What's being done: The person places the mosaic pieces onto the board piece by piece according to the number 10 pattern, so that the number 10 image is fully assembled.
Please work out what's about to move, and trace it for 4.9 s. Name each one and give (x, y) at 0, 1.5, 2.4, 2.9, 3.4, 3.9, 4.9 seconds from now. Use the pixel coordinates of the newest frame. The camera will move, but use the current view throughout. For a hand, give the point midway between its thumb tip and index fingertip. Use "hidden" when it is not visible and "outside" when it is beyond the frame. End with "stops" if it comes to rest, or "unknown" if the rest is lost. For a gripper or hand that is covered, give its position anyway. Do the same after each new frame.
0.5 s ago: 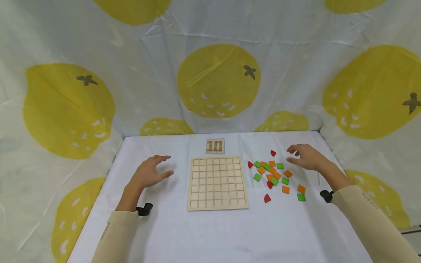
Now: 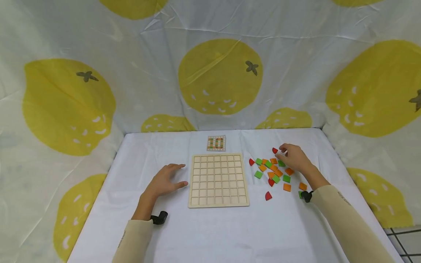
red quarter-circle tile: (274, 150) (238, 154) (219, 163) stops
left hand: (182, 175) (189, 182) (189, 182) unknown
right hand: (274, 154) (235, 157) (214, 166) (213, 167) (212, 164) (214, 164) (248, 158)

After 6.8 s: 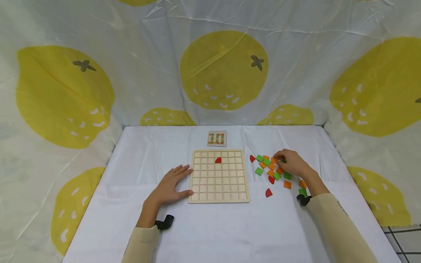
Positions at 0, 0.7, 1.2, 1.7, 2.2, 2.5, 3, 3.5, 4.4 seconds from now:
orange square tile: (274, 160) (261, 155) (232, 157) (225, 160) stops
right hand: (271, 161) (257, 157) (229, 159) (220, 161) (220, 160) (220, 159) (239, 155) (248, 158) (248, 159)

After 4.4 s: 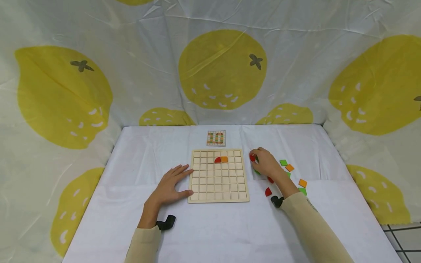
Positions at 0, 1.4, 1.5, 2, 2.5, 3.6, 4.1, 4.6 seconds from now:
red quarter-circle tile: (253, 158) (235, 157) (234, 158) (231, 159) stops
green square tile: (267, 161) (267, 161) (267, 161) (267, 161) (267, 161) (270, 161) (269, 160) (257, 160)
right hand: (247, 159) (231, 161) (230, 162) (228, 162) (231, 161) (265, 164) (265, 163) (253, 162)

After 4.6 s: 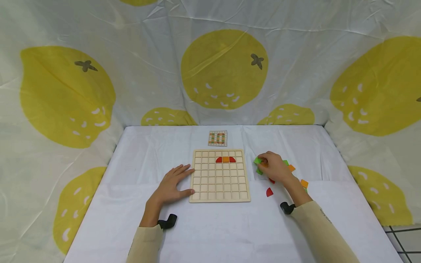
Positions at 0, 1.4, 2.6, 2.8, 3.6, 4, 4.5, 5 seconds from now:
green square tile: (258, 161) (233, 165) stops
green square tile: (285, 162) (285, 162) (285, 162) (285, 162) (283, 163) (269, 158) (242, 160) (221, 165)
right hand: (254, 162) (228, 166) (271, 161) (276, 162) (279, 164) (263, 160) (237, 162) (216, 166)

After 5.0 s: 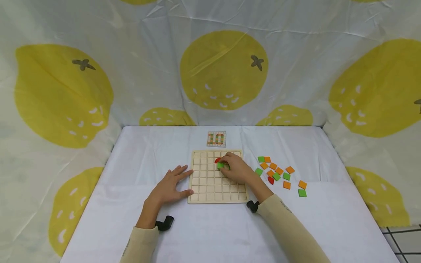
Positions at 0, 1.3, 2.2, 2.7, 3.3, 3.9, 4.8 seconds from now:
orange square tile: (303, 185) (303, 185) (304, 185) (305, 185) (301, 185) (293, 176) (238, 171)
right hand: (215, 167) (235, 163) (296, 181) (300, 188) (298, 188) (288, 178) (232, 172)

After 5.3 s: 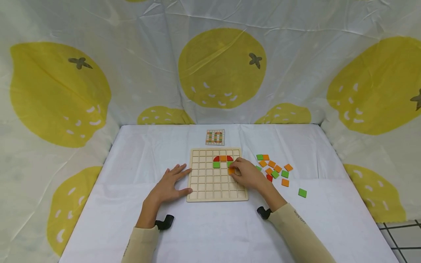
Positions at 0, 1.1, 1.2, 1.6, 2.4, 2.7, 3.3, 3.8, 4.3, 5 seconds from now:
orange square tile: (288, 167) (288, 167) (288, 167) (289, 167) (288, 167) (280, 161) (243, 165) (223, 170) (218, 171) (217, 171)
right hand: (226, 172) (269, 164) (274, 164) (286, 165) (283, 169) (276, 164) (238, 167) (217, 172) (213, 173) (226, 169)

